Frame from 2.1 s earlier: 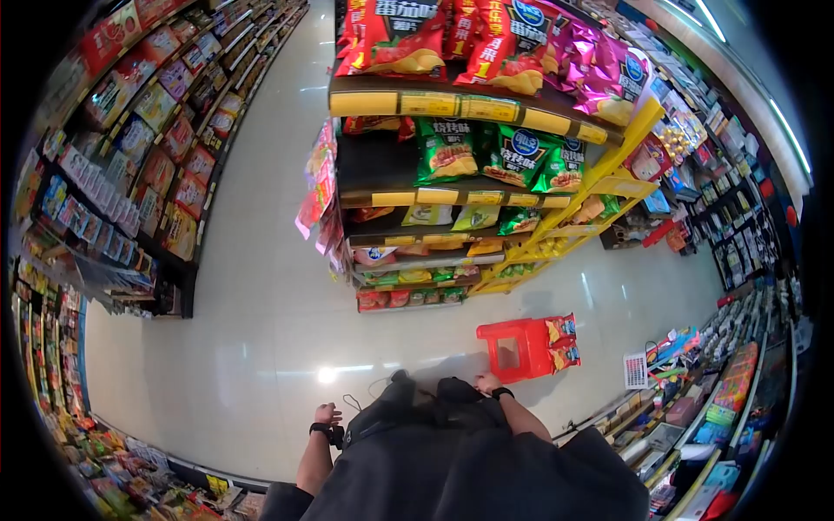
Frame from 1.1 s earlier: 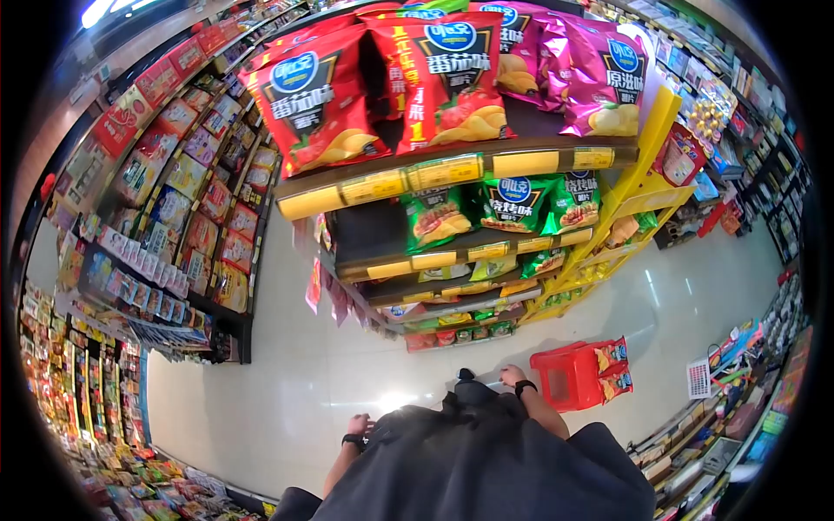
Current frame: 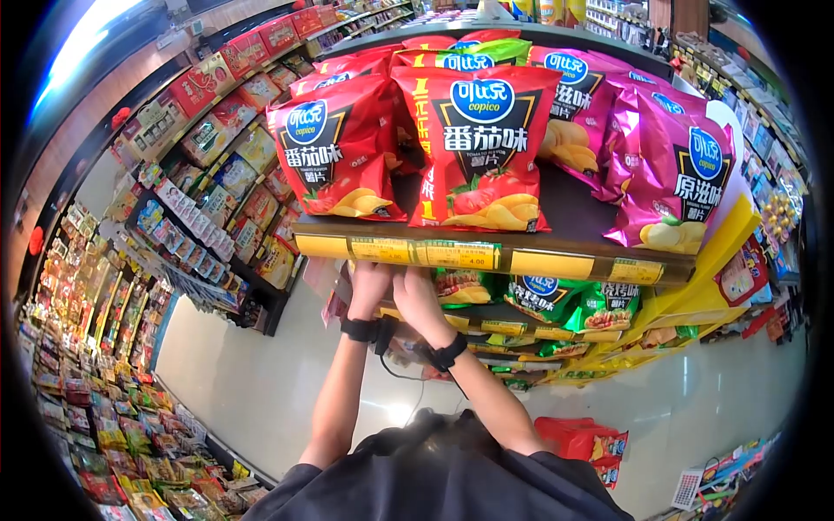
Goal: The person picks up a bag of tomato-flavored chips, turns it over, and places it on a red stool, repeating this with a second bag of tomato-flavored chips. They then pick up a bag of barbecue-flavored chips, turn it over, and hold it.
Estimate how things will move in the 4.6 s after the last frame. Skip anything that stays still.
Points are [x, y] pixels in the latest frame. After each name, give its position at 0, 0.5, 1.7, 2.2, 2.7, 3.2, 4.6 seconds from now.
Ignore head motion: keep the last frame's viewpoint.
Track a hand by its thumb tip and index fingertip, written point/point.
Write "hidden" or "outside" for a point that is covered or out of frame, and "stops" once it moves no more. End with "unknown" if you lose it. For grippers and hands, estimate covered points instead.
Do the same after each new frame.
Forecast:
green barbecue-flavored chip bag: hidden hidden hidden hidden hidden [367, 271] [357, 327]
left hand: [386, 254]/[380, 243] [397, 238]/[392, 227] [382, 235]/[379, 229] [377, 245]/[375, 234] [369, 251]/[363, 240] [368, 267]/[353, 249] [339, 350]/[329, 331]
right hand: [396, 275]/[405, 258] [395, 239]/[401, 231] [387, 235]/[394, 224] [386, 235]/[393, 224] [384, 254]/[398, 238] [383, 259]/[400, 246] [383, 352]/[392, 334]

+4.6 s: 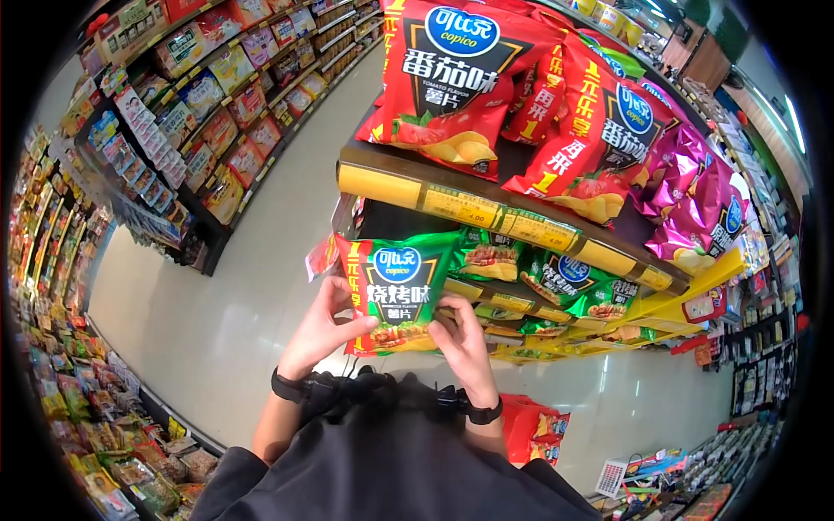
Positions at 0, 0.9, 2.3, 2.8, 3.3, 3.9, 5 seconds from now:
green barbecue-flavored chip bag: [397, 292] [376, 308] [349, 335] [393, 382] [453, 418] [520, 464] [621, 479]
left hand: [375, 319]/[356, 294] [348, 341]/[321, 299] [320, 378]/[303, 316] [366, 430]/[342, 362] [421, 464]/[394, 401] [489, 501]/[482, 453] [607, 485]/[632, 454]
right hand: [431, 324]/[438, 303] [406, 352]/[429, 298] [371, 384]/[409, 336] [418, 426]/[450, 374] [470, 455]/[496, 402] [524, 495]/[552, 452] [606, 499]/[625, 489]

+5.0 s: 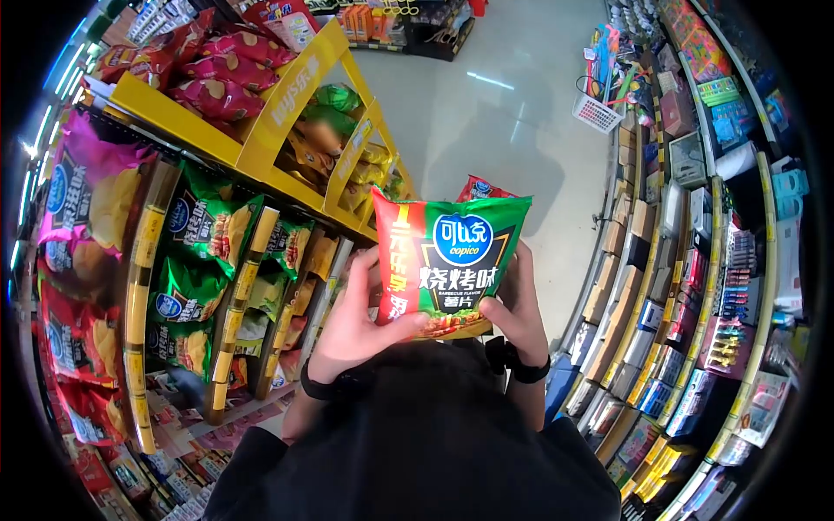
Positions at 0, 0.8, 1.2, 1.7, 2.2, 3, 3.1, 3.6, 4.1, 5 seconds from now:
green barbecue-flavored chip bag: [450, 264] [421, 208] [421, 204] [454, 218] [480, 209] [484, 205] [484, 209] [474, 226] stops
left hand: [424, 317]/[392, 248] [385, 225]/[390, 188] [390, 225]/[392, 190] [439, 228]/[434, 222] [474, 217]/[462, 210] [479, 207]/[463, 203] [477, 210]/[462, 203] [469, 227]/[456, 220] [425, 257]/[418, 261] [373, 267]/[371, 273]
right hand: [478, 302]/[506, 230] [430, 238]/[474, 202] [433, 226]/[466, 204] [471, 239]/[478, 239] [491, 343]/[488, 348] [489, 270]/[489, 274] [490, 280]/[489, 284] [496, 279]/[492, 283] [485, 284]/[484, 289] [452, 264]/[456, 265]

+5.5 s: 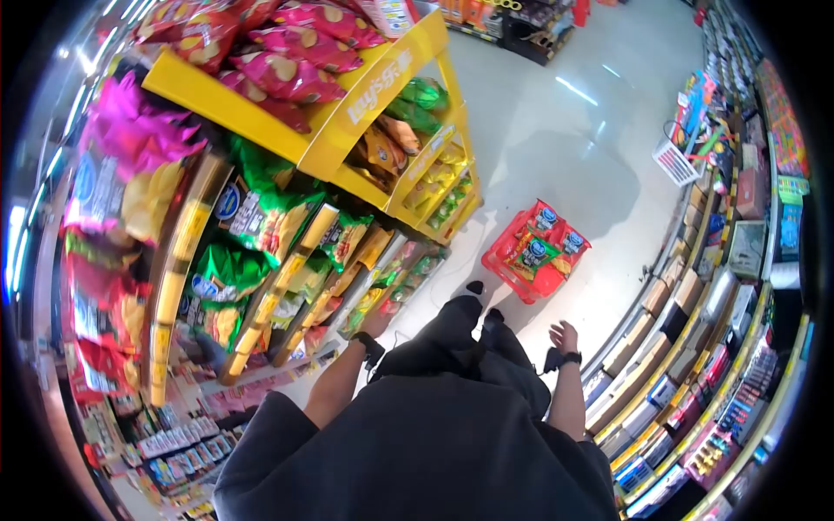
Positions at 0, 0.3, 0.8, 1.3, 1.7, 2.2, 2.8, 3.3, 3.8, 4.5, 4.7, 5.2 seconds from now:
left hand: [393, 319]/[389, 316] [403, 345]/[400, 348] [411, 394]/[409, 392] [407, 410]/[406, 409] [398, 418]/[396, 415] [361, 420]/[365, 419] [322, 422]/[326, 419] [228, 413]/[228, 405] [187, 331]/[180, 327] [196, 293]/[189, 290] [195, 285]/[188, 283] [171, 334]/[171, 330]
right hand: [562, 319]/[559, 320] [583, 358]/[580, 359] [529, 344]/[530, 343] [549, 342]/[549, 339] [513, 342]/[513, 340] [474, 366]/[477, 360] [386, 358]/[392, 353] [220, 379]/[212, 371] [207, 367]/[196, 355] [205, 372]/[200, 360] stops

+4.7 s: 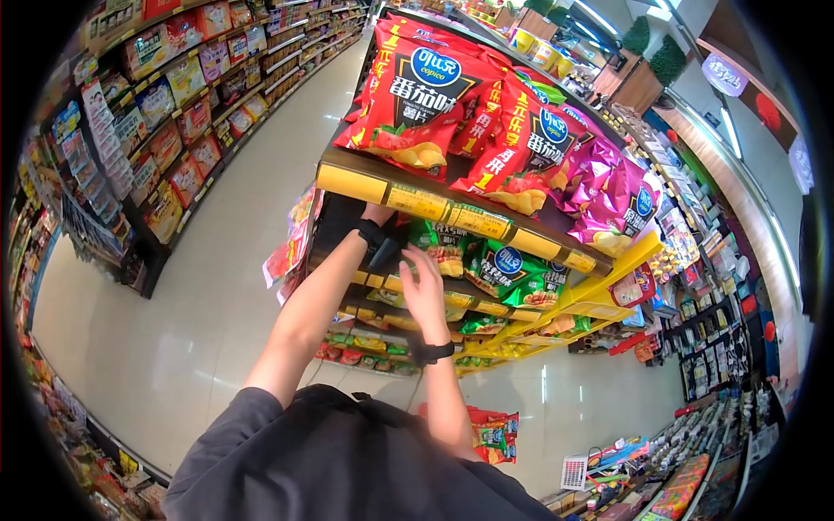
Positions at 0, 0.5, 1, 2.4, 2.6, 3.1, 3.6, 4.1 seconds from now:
red tomato-flavored chip bag: hidden [387, 214] [375, 227] [367, 293] [368, 298] [367, 305] [361, 308] [369, 349]
left hand: [402, 192]/[399, 181] [374, 179]/[371, 176] [344, 184]/[346, 179] [360, 324]/[333, 259] [358, 337]/[330, 263] [357, 348]/[325, 269] [350, 361]/[317, 283] [325, 363]/[328, 337]
right hand: [405, 265]/[407, 253] [406, 267]/[407, 257] [402, 262]/[414, 240] [392, 319]/[412, 285] [393, 330]/[415, 291] [393, 342]/[417, 299] [388, 339]/[411, 302] [373, 359]/[389, 326]

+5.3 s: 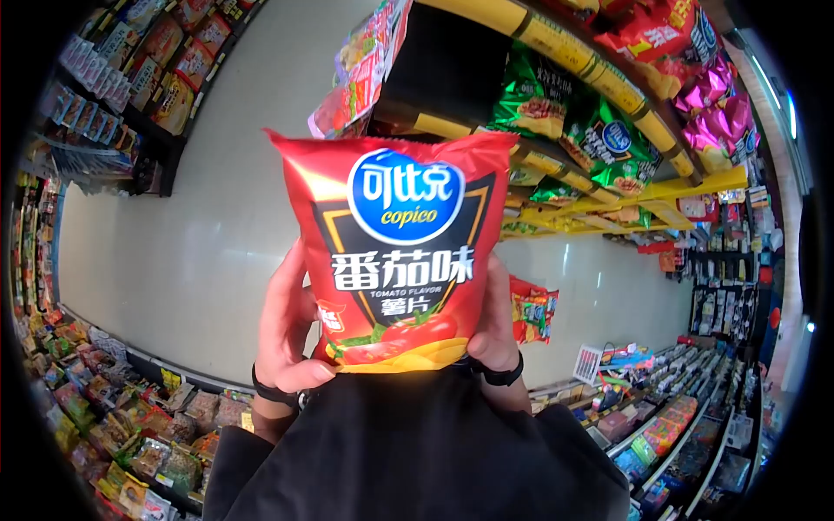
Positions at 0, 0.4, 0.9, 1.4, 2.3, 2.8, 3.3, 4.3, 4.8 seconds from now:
red tomato-flavored chip bag: [397, 250] [463, 272] [560, 307] [625, 358] [647, 390] [655, 387] [667, 352] [631, 361] [579, 329]
left hand: [330, 372]/[292, 236] [388, 402]/[363, 257] [474, 420]/[452, 325] [575, 425]/[563, 353] [619, 423]/[628, 379] [640, 392]/[650, 372] [657, 350]/[663, 336] [650, 309]/[651, 310] [618, 314]/[616, 313]
right hand: [470, 358]/[473, 239] [534, 362]/[509, 262] [609, 398]/[605, 323] [628, 425]/[638, 372] [631, 435]/[640, 402] [638, 423]/[644, 403] [660, 383]/[660, 368] [623, 362]/[625, 371] [579, 341]/[580, 343]

